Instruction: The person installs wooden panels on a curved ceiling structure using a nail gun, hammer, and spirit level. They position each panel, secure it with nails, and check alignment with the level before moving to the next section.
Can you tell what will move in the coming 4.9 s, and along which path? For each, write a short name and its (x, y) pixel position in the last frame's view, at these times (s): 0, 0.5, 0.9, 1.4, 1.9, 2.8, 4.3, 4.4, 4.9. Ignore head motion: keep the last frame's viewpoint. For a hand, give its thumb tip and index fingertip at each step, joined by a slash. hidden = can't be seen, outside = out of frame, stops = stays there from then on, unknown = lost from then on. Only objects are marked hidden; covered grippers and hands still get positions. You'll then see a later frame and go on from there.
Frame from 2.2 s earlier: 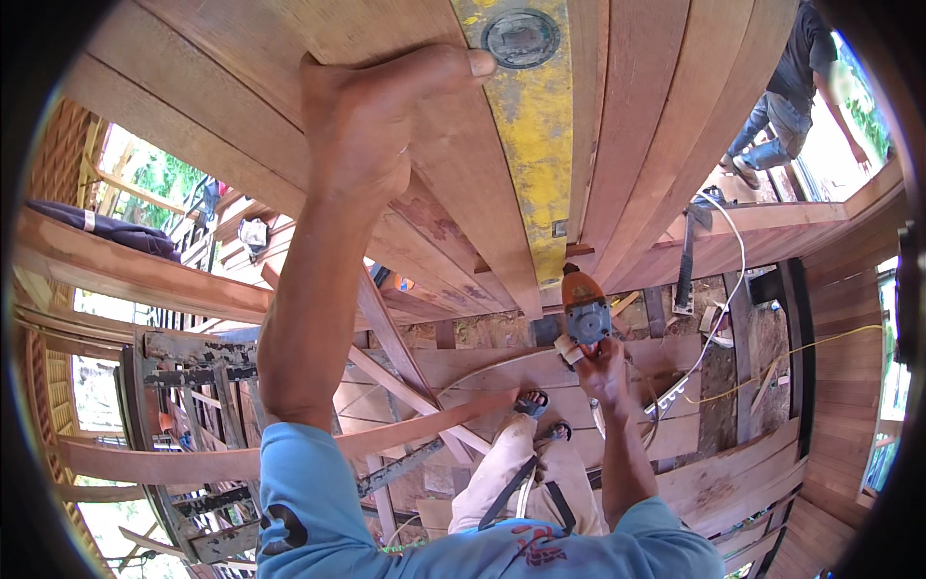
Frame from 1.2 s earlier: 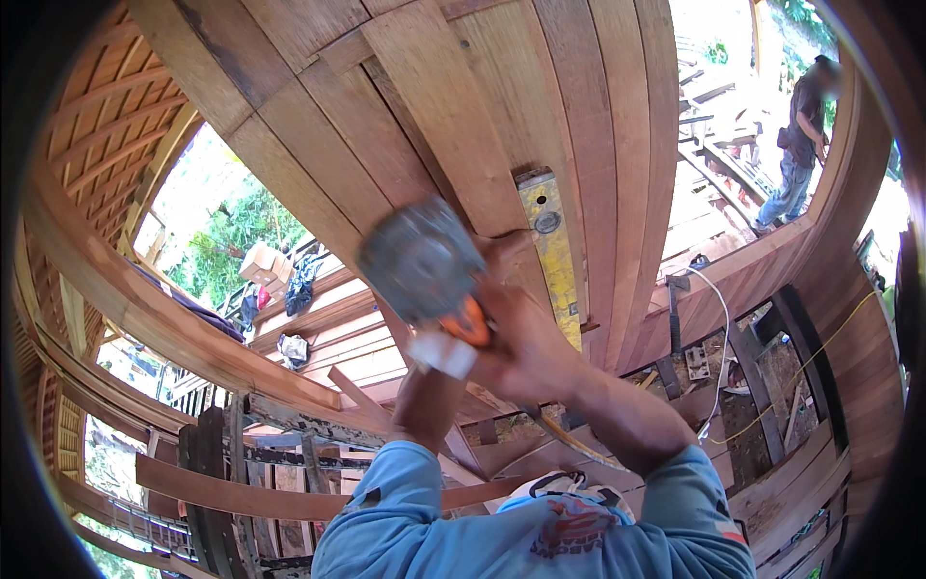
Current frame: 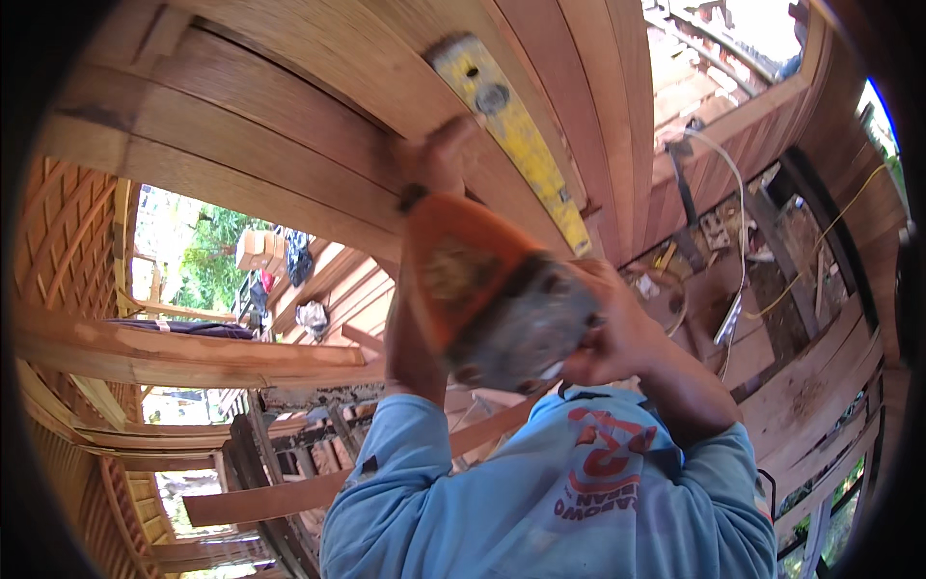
orange pneumatic nail gun: (485, 289) (615, 303) (634, 290) outside hidden hidden (627, 174) (631, 170) (586, 190)
yellow spirit level: (521, 145) (515, 151) (511, 144) (522, 154) (525, 158) (520, 158) (529, 171) (533, 175) (515, 188)
long light-brown wooden plank: (391, 84) (443, 155) (404, 107) (401, 71) (421, 63) (433, 60) (496, 194) (499, 198) (438, 114)
left hand: (473, 136)/(460, 123) (462, 115)/(430, 88) (448, 122)/(437, 108) (481, 116)/(467, 96) (490, 117)/(474, 97) (493, 118)/(476, 99) (459, 125)/(434, 97) (457, 131)/(438, 105) (489, 156)/(453, 112)
right hand: (520, 372)/(505, 290) (610, 356)/(613, 322) (618, 335)/(642, 298) outside outside outside (617, 215)/(632, 215) (611, 209)/(630, 213) (564, 223)/(574, 214)

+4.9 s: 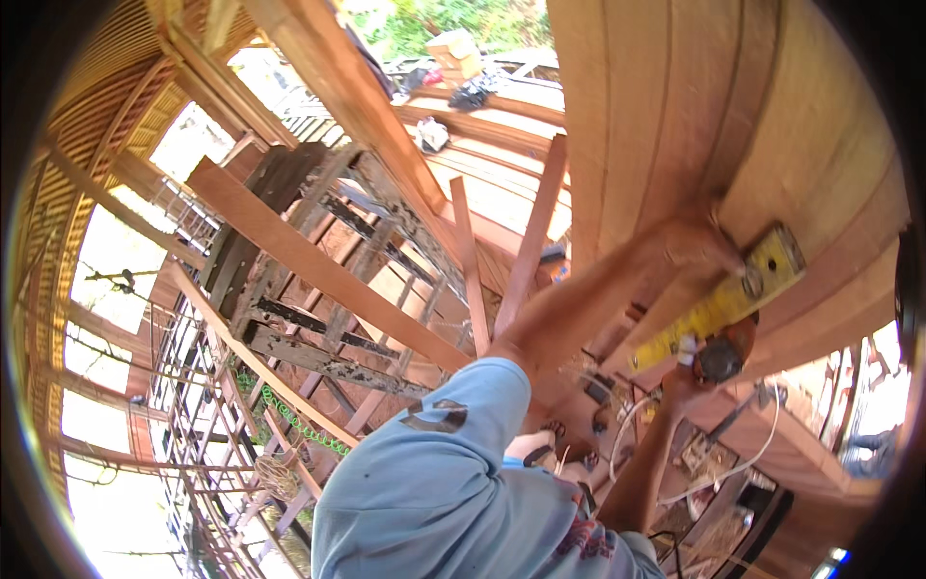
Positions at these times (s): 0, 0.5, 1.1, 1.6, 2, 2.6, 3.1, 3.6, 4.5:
orange pneumatic nail gun: (722, 352) (741, 358) (713, 399) (641, 431) (627, 430) (610, 402) (608, 411) (606, 412) (619, 409)
yellow spirit level: (719, 307) (721, 322) (696, 352) (588, 320) (582, 320) (621, 323) (618, 331) (627, 319) (636, 325)
long light-brown wooden plank: (752, 214) (784, 203) (670, 307) stops
left hand: (739, 277)/(755, 224) (750, 282)/(746, 216) (659, 420)/(669, 352) (589, 378)/(593, 364) (593, 355)/(596, 343) (612, 347)/(617, 333) (613, 352)/(616, 340) (619, 359)/(617, 337) (622, 359)/(618, 335)
right hand: (690, 344)/(699, 349) (706, 345)/(720, 352) (670, 388)/(690, 394) (614, 451)/(631, 433) (618, 443)/(633, 429) (614, 413)/(624, 399) (613, 419)/(621, 407) (610, 424)/(618, 407) (621, 421)/(628, 406)

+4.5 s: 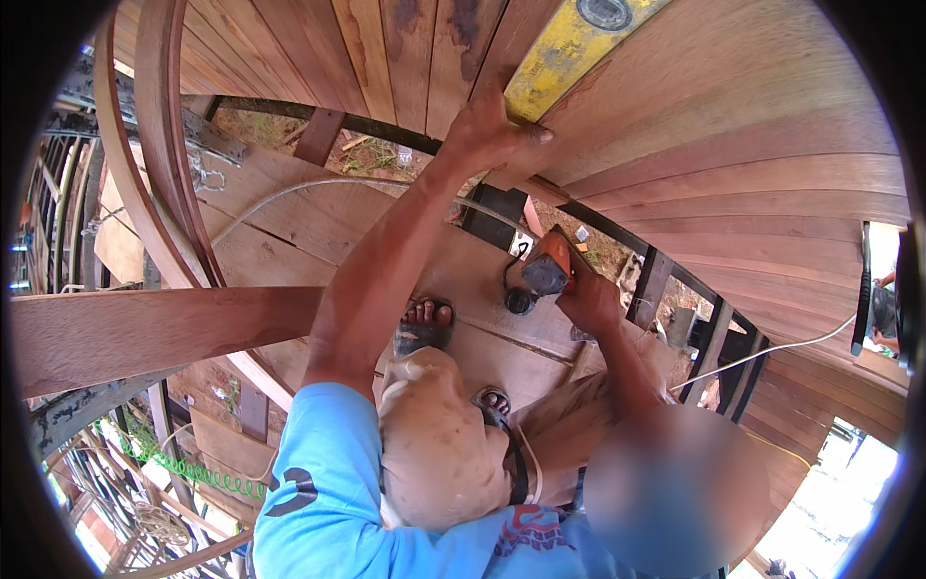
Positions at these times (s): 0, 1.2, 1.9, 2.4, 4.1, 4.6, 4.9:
orange pneumatic nail gun: (550, 265) (566, 297) (570, 315) (535, 327) (526, 337) stops
yellow spirit level: (572, 46) (529, 98) (508, 97) (480, 45) (518, 111) (491, 129) (481, 137)
long light-brown wooden plank: (658, 72) (658, 72) (658, 72) (658, 72) (658, 72) (549, 155) (547, 159)
left hand: (548, 140)/(520, 82) (537, 147)/(524, 118) (529, 134)/(513, 122) (519, 119)/(494, 96) (522, 130)/(514, 94) (518, 135)/(507, 94) (494, 163)/(462, 132)
right hand: (563, 292)/(568, 254) (566, 320)/(582, 278) (582, 336)/(588, 298) (547, 351)/(559, 314) (510, 146)/(474, 121) (491, 193)/(459, 175) (471, 206)/(441, 189)

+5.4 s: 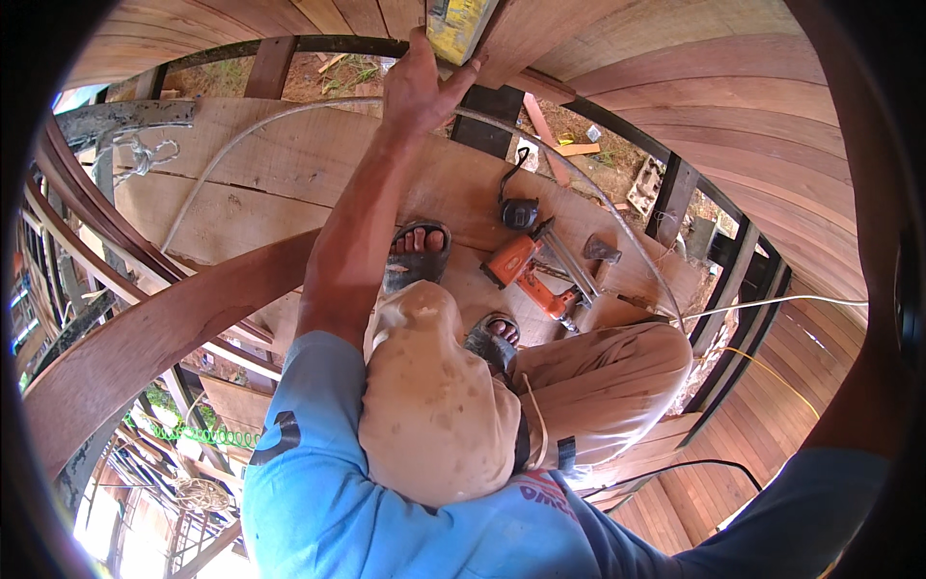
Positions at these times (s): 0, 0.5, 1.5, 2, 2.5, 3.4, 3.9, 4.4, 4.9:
yellow spirit level: (457, 26) outside outside outside outside outside outside stops
long light-brown wooden plank: (535, 29) outside outside outside stops
left hand: (481, 67)/(434, 37) (478, 59)/(451, 23) (489, 63)/(472, 22) (492, 63)/(473, 24) (489, 62)/(473, 19) (490, 62)/(472, 19) (490, 60)/(470, 28) (490, 61)/(469, 21) (488, 61)/(465, 31)
right hand: (389, 139)/(345, 120) (413, 143)/(388, 119) (560, 38)/(582, 16) (561, 25)/(567, 6) (556, 26)/(564, 9) (562, 24)/(562, 6) (561, 21)/(558, 2) stops

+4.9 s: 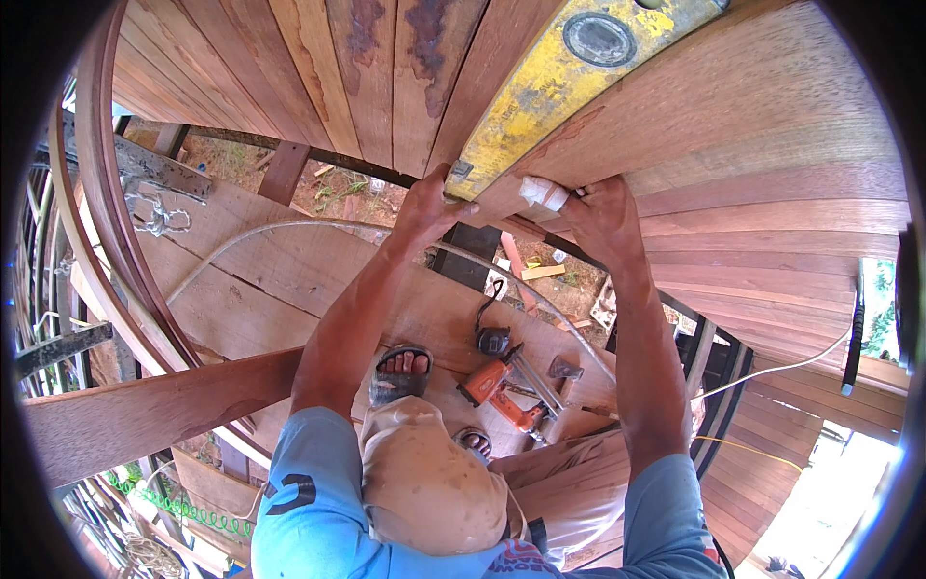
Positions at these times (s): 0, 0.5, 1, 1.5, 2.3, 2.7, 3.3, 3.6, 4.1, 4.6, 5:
long light-brown wooden plank: (677, 96) (677, 96) (677, 96) (677, 96) (677, 97) (674, 98) (677, 98) (699, 102) (696, 106) (680, 105) (676, 107)

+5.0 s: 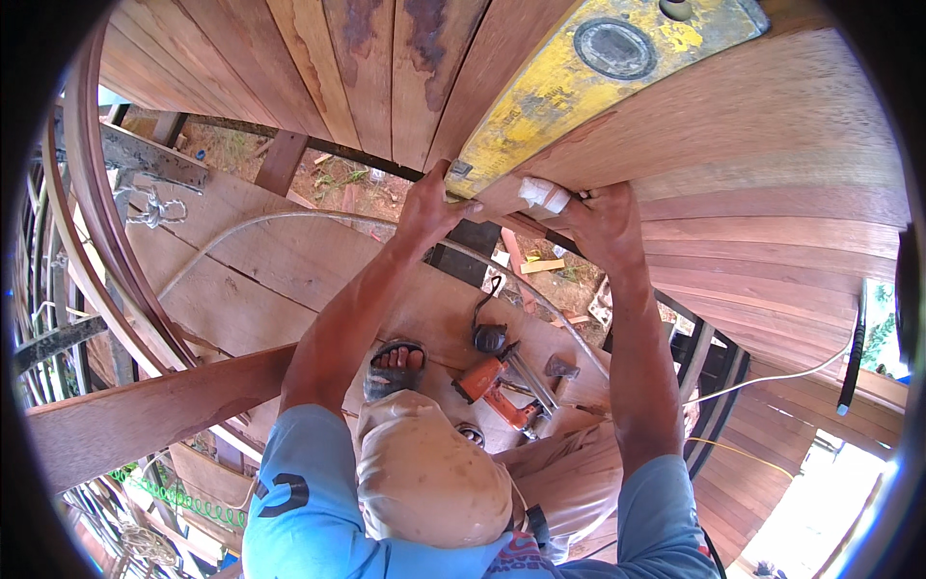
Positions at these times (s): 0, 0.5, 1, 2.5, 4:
yellow spirit level: (564, 87) (483, 149) (464, 170) (570, 80) (569, 86)
long light-brown wooden plank: (687, 110) (588, 150) (506, 200) (687, 121) (690, 126)
left hand: (479, 204)/(460, 169) (469, 203)/(456, 166) (473, 197)/(457, 149) (479, 202)/(459, 169) (473, 203)/(458, 172)
right hand: (542, 189)/(542, 167) (534, 192)/(551, 163) (527, 190)/(549, 146) (531, 189)/(530, 164) (521, 201)/(530, 166)

